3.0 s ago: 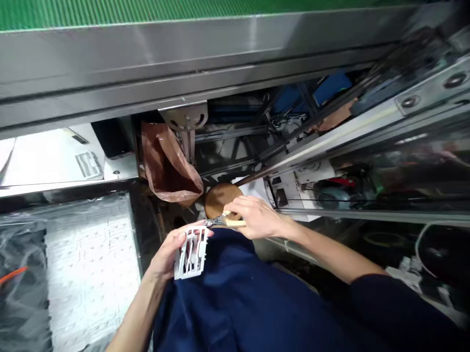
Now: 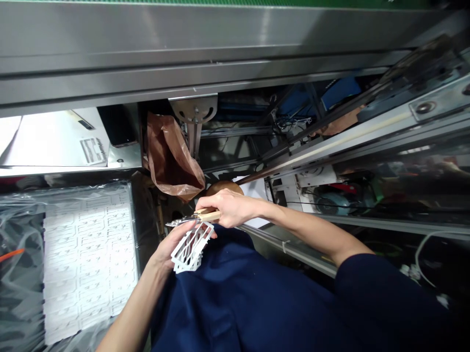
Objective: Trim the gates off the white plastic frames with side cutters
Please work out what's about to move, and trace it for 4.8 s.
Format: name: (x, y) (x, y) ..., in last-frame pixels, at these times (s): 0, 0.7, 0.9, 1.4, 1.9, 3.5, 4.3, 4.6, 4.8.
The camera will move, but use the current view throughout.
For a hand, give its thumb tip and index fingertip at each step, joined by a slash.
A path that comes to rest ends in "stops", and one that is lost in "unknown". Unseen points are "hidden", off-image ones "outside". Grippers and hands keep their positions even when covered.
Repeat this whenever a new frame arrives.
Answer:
side cutters with tan handles: (194, 217) (209, 197) (207, 200) (201, 206) (186, 195) (22, 151) stops
stack of white plastic frames: (192, 246) (189, 230) (192, 230) (197, 225) (172, 251) (75, 261) (126, 254) (136, 253) (148, 255)
slim utility knife: (81, 120) (81, 120) (81, 120) (81, 120) hidden (49, 130) (84, 213) (80, 257) (103, 263)
left hand: (198, 222)/(209, 225) (203, 238)/(199, 213) (205, 239)/(202, 214) (202, 235)/(202, 214) (178, 232)/(180, 218) (43, 251)/(74, 228) (91, 238)/(126, 220) (149, 244)/(147, 229) (162, 247)/(156, 231)
right hand: (216, 220)/(203, 219) (206, 219)/(208, 213) (208, 224)/(206, 216) (208, 219)/(201, 215) (181, 206)/(184, 196) (64, 132)/(76, 136) (142, 208)/(150, 208) (164, 239)/(164, 236) (179, 244)/(177, 242)

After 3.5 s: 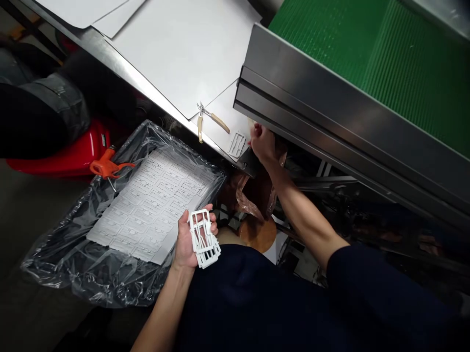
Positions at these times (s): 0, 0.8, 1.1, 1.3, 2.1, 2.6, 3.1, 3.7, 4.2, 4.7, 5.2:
stack of white plastic frames: (204, 238) (248, 271) (262, 282) (271, 294) (280, 300) (282, 299) (282, 298) (283, 296) (284, 298) (281, 307) (277, 308)
slim utility knife: (253, 131) (326, 277) outside outside outside outside outside outside outside outside outside
left hand: (191, 211)/(211, 206) (241, 241)/(254, 236) (275, 284)/(271, 263) (280, 294)/(282, 275) (287, 299)/(291, 284) (291, 302)/(294, 283) (291, 298)/(293, 283) (292, 299)/(293, 279) (293, 299)/(296, 282) (273, 281)/(282, 269) (265, 266)/(285, 278)
right hand: (251, 132)/(248, 135) (287, 249)/(276, 242) (300, 299)/(285, 284) (312, 317)/(294, 302) (320, 322)/(303, 311) (321, 324)/(304, 311) (320, 318)/(305, 308) (320, 300)/(301, 290) (317, 297)/(296, 285) (316, 293)/(294, 279) (290, 279)/(282, 278)

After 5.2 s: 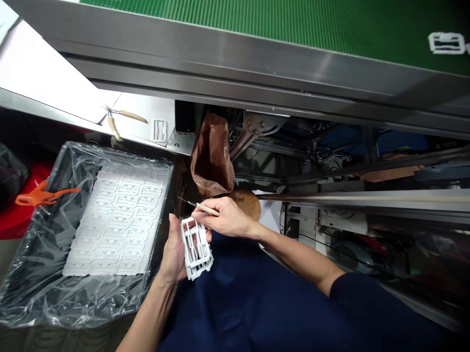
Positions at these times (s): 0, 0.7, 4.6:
stack of white plastic frames: (196, 247) (192, 232) (18, 52)
slim utility knife: (203, 208) (223, 183) (125, 90)
left hand: (173, 215)/(207, 221) (193, 204)/(203, 198) (122, 183)/(124, 181)
right hand: (196, 216)/(197, 221) (210, 190)/(215, 193) (141, 163)/(136, 161)

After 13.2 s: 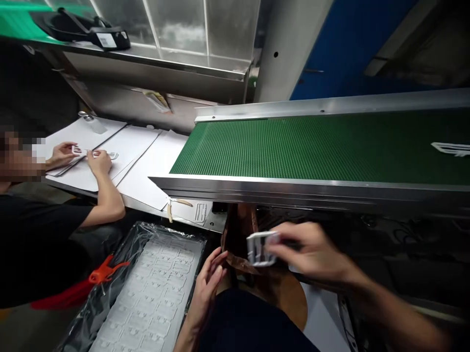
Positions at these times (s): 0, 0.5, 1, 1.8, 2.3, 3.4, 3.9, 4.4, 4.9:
side cutters with tan handles: (174, 205) (163, 210) (171, 219) (300, 250) (357, 325) (339, 349) outside outside outside
single white plastic frame: (262, 248) (172, 306) (171, 288) (251, 252) (270, 295) (257, 318) (278, 304) (299, 288) (294, 292)
left hand: (218, 265)/(218, 249) (164, 296)/(167, 283) (157, 284)/(168, 267) (244, 234)/(255, 232) (288, 299)/(281, 300) (276, 321)/(268, 324) unknown
right hand: (276, 246)/(272, 244) (162, 224)/(171, 213) (182, 228)/(182, 222) (277, 270)/(274, 260) (309, 317)/(293, 307) (293, 323)/(282, 337) (368, 328)/(353, 303) outside/(344, 332) (298, 321)/(304, 328)

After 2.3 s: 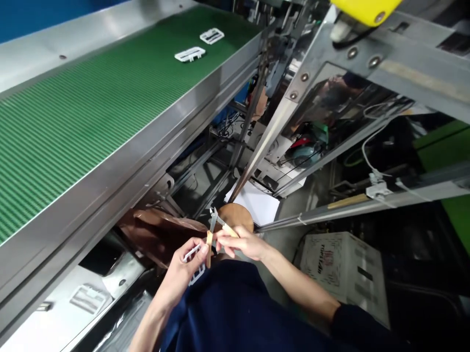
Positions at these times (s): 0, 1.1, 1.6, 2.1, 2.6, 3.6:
side cutters with tan handles: (217, 227) (226, 246) (245, 232) (265, 218) (239, 229) (240, 244)
single white plastic frame: (195, 265) (205, 286) (203, 261) (201, 236) (204, 239) (215, 263)
left hand: (206, 248)/(206, 253) (215, 265)/(217, 271) unknown
right hand: (220, 240)/(214, 244) (222, 251)/(226, 264) (241, 203)/(229, 200) (248, 229)/(238, 218) (218, 250)/(226, 245) (222, 277)/(229, 269)

